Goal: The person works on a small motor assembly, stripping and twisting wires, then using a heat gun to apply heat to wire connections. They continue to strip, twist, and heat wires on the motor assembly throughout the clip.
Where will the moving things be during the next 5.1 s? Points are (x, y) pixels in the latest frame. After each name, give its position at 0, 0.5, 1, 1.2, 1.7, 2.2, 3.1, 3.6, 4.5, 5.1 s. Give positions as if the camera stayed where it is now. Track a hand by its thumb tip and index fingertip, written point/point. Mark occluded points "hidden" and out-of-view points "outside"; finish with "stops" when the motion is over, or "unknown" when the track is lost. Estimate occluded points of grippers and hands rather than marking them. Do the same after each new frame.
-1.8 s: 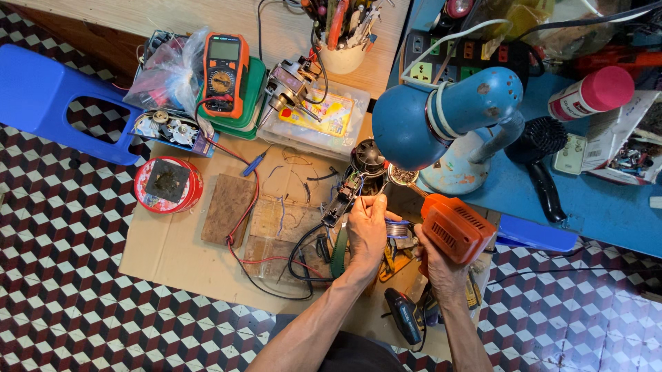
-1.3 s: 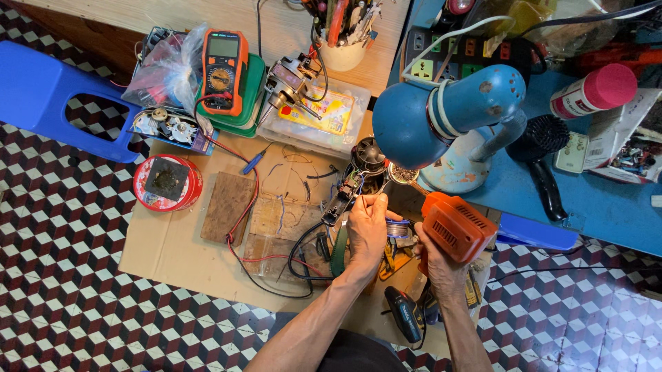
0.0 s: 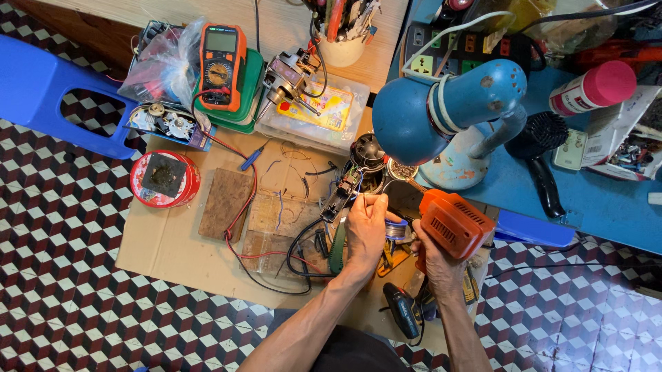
orange soldering gun: (455, 224) (455, 221) (455, 222) (456, 224) (471, 228) (469, 226) (457, 230) (455, 232) (448, 237) (449, 237)
blue solder spool: (395, 228) (332, 265) (309, 261) stops
left hand: (384, 196)/(386, 203) (329, 236)/(329, 242) (343, 246)/(337, 229) (364, 242)/(370, 242) (390, 202)/(401, 208) (389, 191)/(397, 195) (394, 184)/(401, 184) (394, 185)/(399, 185) (390, 183)/(390, 188) (390, 183)/(391, 188)
right hand: (417, 228)/(421, 227) (417, 224)/(424, 221) (418, 226)/(422, 222) (418, 226)/(424, 226) (430, 228)/(434, 226) (429, 225)/(430, 225) (419, 235)/(421, 244) (416, 235)/(422, 238) (419, 247)/(418, 234) (417, 249)/(417, 235)

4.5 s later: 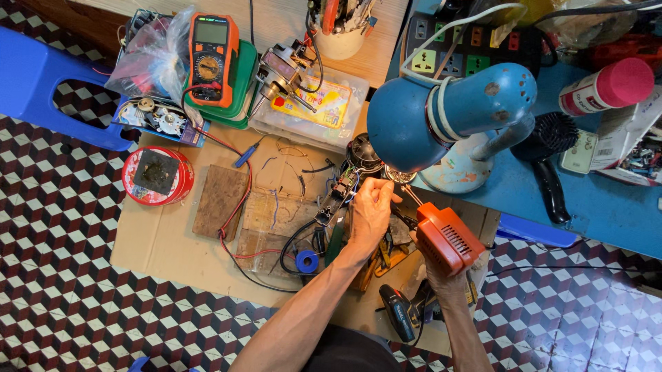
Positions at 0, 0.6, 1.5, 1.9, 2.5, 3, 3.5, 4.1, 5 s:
orange soldering gun: (449, 239) (450, 238) (450, 238) (450, 238) (454, 237) (453, 239) (458, 238) (463, 245) (465, 242)
right hand: (418, 248)/(418, 235) (416, 250)/(417, 236) (414, 246)/(419, 235) (416, 246)/(422, 235) (417, 245)/(421, 234) (415, 246)/(419, 238) (418, 243)/(423, 238) (421, 248)/(426, 237) (424, 245)/(426, 246)

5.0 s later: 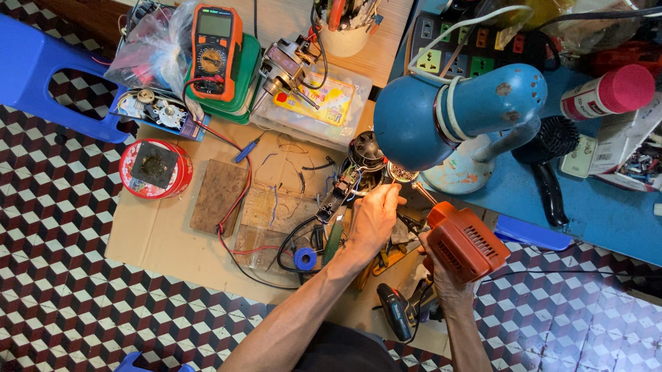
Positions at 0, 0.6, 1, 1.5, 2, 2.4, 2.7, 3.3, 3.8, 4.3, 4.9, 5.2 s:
orange soldering gun: (465, 243) (461, 242) (457, 239) (459, 237) (479, 295) outside outside (459, 364) (459, 364) (459, 364) (442, 343) (445, 346)
thick black power cord: (279, 255) (279, 255) (279, 255) (279, 255) (279, 255) (279, 255) (279, 255) (298, 260) (285, 277) (238, 274) stops
left hand: (394, 189)/(398, 188) (392, 189)/(399, 187) (393, 190)/(401, 185) (392, 189)/(401, 186) (380, 224)/(382, 211) (359, 254)/(362, 233) (353, 260)/(354, 236) (285, 222)/(293, 212) (292, 192)/(273, 172) (297, 238)/(295, 242) (292, 239)/(290, 241) (307, 259)/(302, 260)
right hand: (424, 245)/(426, 246) (419, 244)/(424, 246) (416, 242)/(422, 245) (421, 244)/(426, 240) (460, 298)/(484, 300) outside outside (438, 366)/outside outside (437, 330)/(455, 323) (419, 337)/(457, 346) (429, 342)/(468, 353)

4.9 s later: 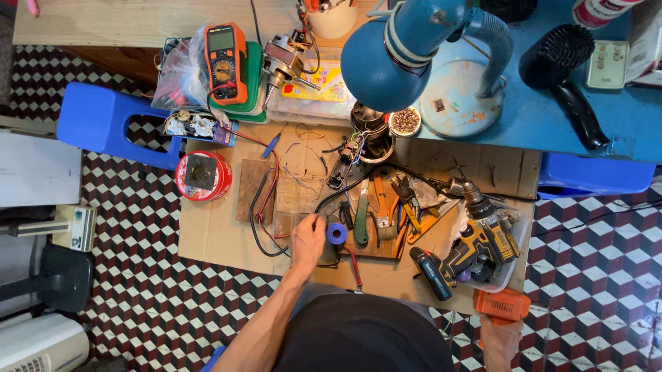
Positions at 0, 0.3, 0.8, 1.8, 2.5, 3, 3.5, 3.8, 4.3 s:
orange soldering gun: (502, 305) (504, 307) outside (586, 339) (569, 321) (569, 309) (549, 300) (552, 331) outside
yellow-handled pliers: (408, 203) (408, 203) (408, 203) (429, 216) (422, 212) stops
left hand: (321, 213)/(321, 217) (338, 230)/(335, 233) (411, 263)/(414, 246) (422, 239)/(426, 212) (388, 255)/(381, 227) (375, 246)/(353, 219) (326, 225)/(325, 217) (313, 194)/(311, 196) (323, 206)/(326, 198)
right hand: (473, 301)/(521, 307) (485, 305)/(535, 313) (567, 355)/(601, 346) (522, 326)/(517, 298) (507, 311)/(505, 284) (506, 301)/(502, 273) (489, 295)/(486, 268) (500, 323)/(491, 285) outside/(474, 351)

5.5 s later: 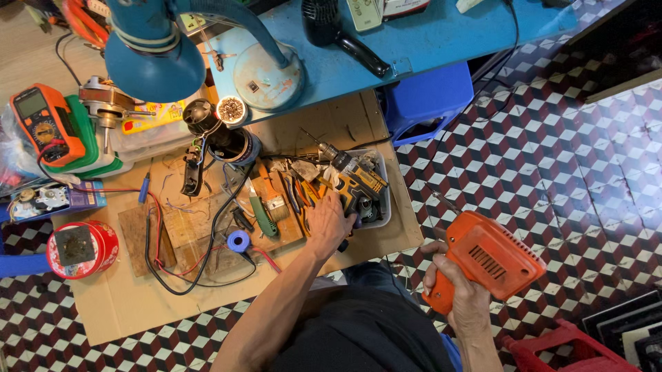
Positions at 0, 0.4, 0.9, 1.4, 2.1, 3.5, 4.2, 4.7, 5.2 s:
orange soldering gun: (488, 258) (494, 251) (490, 242) (463, 216) (357, 186) (300, 173) (306, 184) (295, 181) (302, 183)
looped white wire: hidden hidden hidden hidden (229, 230) (144, 136) (179, 143) (172, 141) (173, 140)
left hand: (356, 216)/(338, 199) (363, 227)/(367, 220) (370, 222)/(373, 221) (380, 250)/(379, 240) (196, 219)/(207, 222) (170, 141)/(174, 133) (198, 149)/(201, 145) (192, 147)/(194, 147) (191, 147)/(194, 147)
right hand: (442, 259)/(438, 248) (449, 253)/(443, 231) (443, 248)/(431, 242) (416, 227)/(406, 223) (317, 205)/(318, 197) (272, 195)/(282, 190) (285, 208)/(293, 193) (275, 213)/(276, 187) (280, 208)/(287, 196)

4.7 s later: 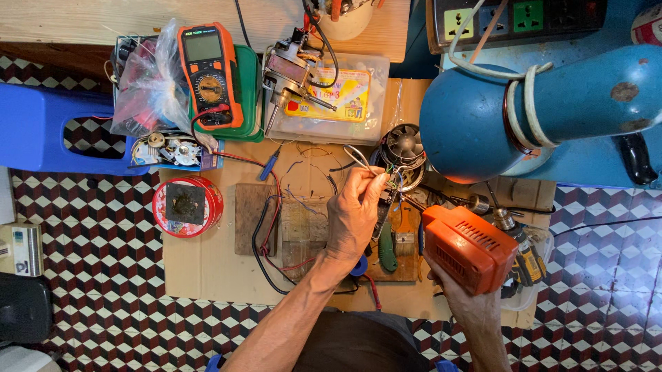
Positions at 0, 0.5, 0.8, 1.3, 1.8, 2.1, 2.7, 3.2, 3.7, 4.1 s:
orange soldering gun: (469, 248) (468, 248) (470, 248) (470, 247) (472, 248) (473, 248) (472, 247) (471, 248) (496, 267) (545, 318)
looped white wire: (359, 159) (361, 159) (363, 160) (365, 161) (365, 162) (366, 161) (376, 163) (388, 162) (391, 159) (395, 168)
left hand: (383, 178)/(380, 175) (381, 178)/(380, 175) (383, 180)/(381, 174) (385, 181)/(383, 174) (384, 182)/(382, 173) (385, 181)/(383, 172) (391, 181)/(386, 174) (395, 185)/(390, 176) (392, 183)/(392, 172) (392, 188)/(394, 179)
right hand: (427, 269)/(441, 243) (432, 264)/(439, 250) (433, 263)/(439, 251) (433, 262)/(440, 253) (433, 274)/(428, 258) (435, 266)/(443, 255) (439, 272)/(430, 256) (432, 270)/(434, 255) (448, 271)/(448, 268) (492, 297)/(515, 283)

